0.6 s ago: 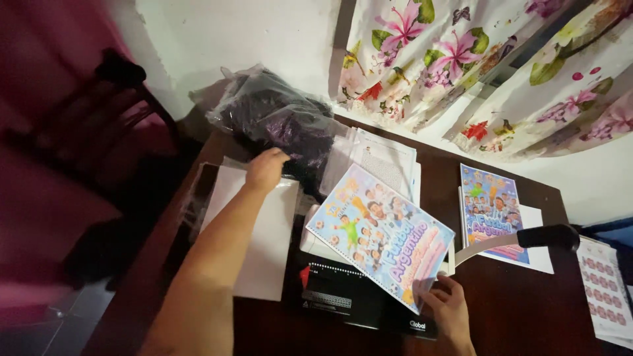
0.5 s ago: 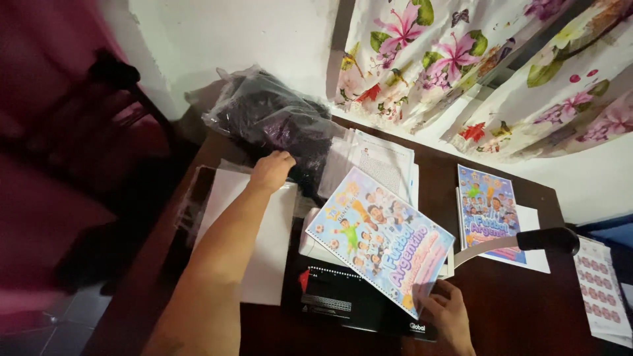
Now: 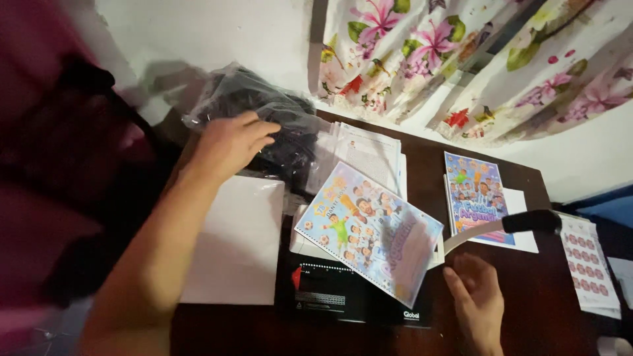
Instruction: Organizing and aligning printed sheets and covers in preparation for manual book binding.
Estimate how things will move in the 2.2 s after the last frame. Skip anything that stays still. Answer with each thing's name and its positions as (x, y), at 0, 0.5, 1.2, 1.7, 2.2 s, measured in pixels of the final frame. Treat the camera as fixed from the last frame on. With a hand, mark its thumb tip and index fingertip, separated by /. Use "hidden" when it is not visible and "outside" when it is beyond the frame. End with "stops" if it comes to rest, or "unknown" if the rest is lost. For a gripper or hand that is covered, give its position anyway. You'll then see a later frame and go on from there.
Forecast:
black spiral binding coil: hidden (398, 293) outside outside hidden
left hand: (275, 147)/(277, 134) (381, 310)/(390, 286) outside outside (380, 336)/(378, 327)
right hand: (448, 273)/(463, 259) (421, 306)/(425, 275) outside outside outside/(410, 332)

